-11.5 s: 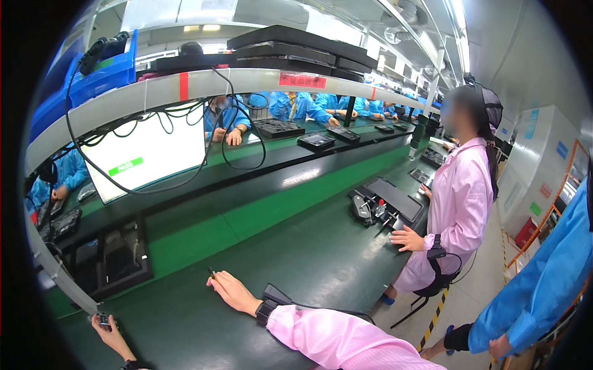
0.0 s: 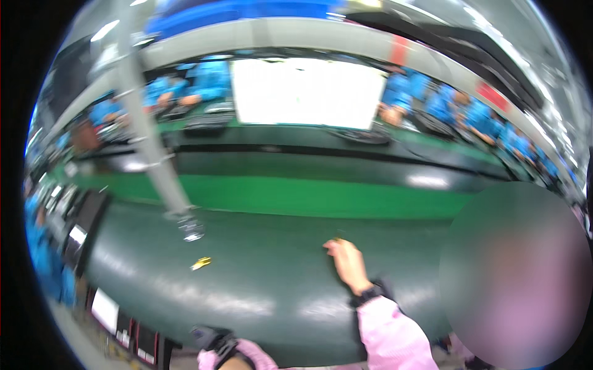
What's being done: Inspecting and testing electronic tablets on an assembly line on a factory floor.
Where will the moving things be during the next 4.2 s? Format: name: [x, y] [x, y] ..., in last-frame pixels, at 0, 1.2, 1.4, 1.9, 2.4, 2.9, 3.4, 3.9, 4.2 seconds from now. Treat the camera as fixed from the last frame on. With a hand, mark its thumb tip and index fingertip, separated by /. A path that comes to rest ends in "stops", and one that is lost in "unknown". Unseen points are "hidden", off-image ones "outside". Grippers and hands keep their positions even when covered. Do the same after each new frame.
small dongle with yellow tape tag: [335, 240] [323, 244] [327, 242] [330, 244] [328, 246] [319, 246] [315, 249] stops
right hand: [333, 245]/[327, 247] [318, 252]/[315, 252] [324, 249]/[322, 252] [334, 243]/[327, 249] [334, 243]/[326, 247] [320, 247]/[319, 247] [311, 251]/[318, 251] stops

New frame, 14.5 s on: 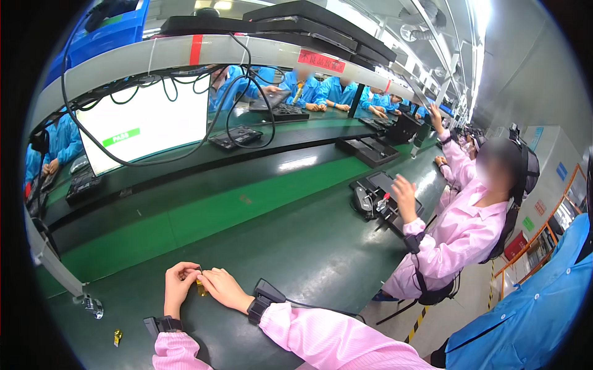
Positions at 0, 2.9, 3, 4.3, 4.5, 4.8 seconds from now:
small dongle with yellow tape tag: [201, 283] [195, 279] [194, 276] [303, 216] [302, 219] [307, 217]
left hand: [197, 273]/[197, 267] [191, 269]/[189, 261] [189, 268]/[187, 260] [258, 190]/[258, 192] [274, 185]/[273, 187] [293, 178]/[292, 178]
right hand: [202, 278]/[205, 280] [200, 277]/[204, 280] [200, 276]/[203, 278] [302, 218]/[297, 227] [301, 221]/[297, 231] [306, 219]/[303, 228]

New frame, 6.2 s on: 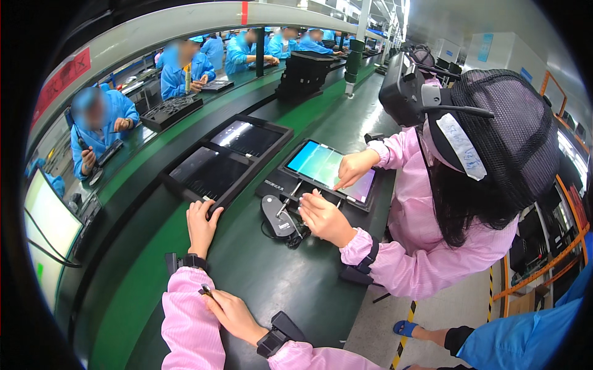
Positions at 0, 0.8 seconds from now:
small dongle with yellow tape tag: [206, 291] [220, 286]
black tray holding two tablets: [228, 158] [197, 193]
left hand: [221, 210]/[213, 205] [187, 259]/[178, 251]
right hand: [207, 298]/[208, 297] [217, 292]/[220, 298]

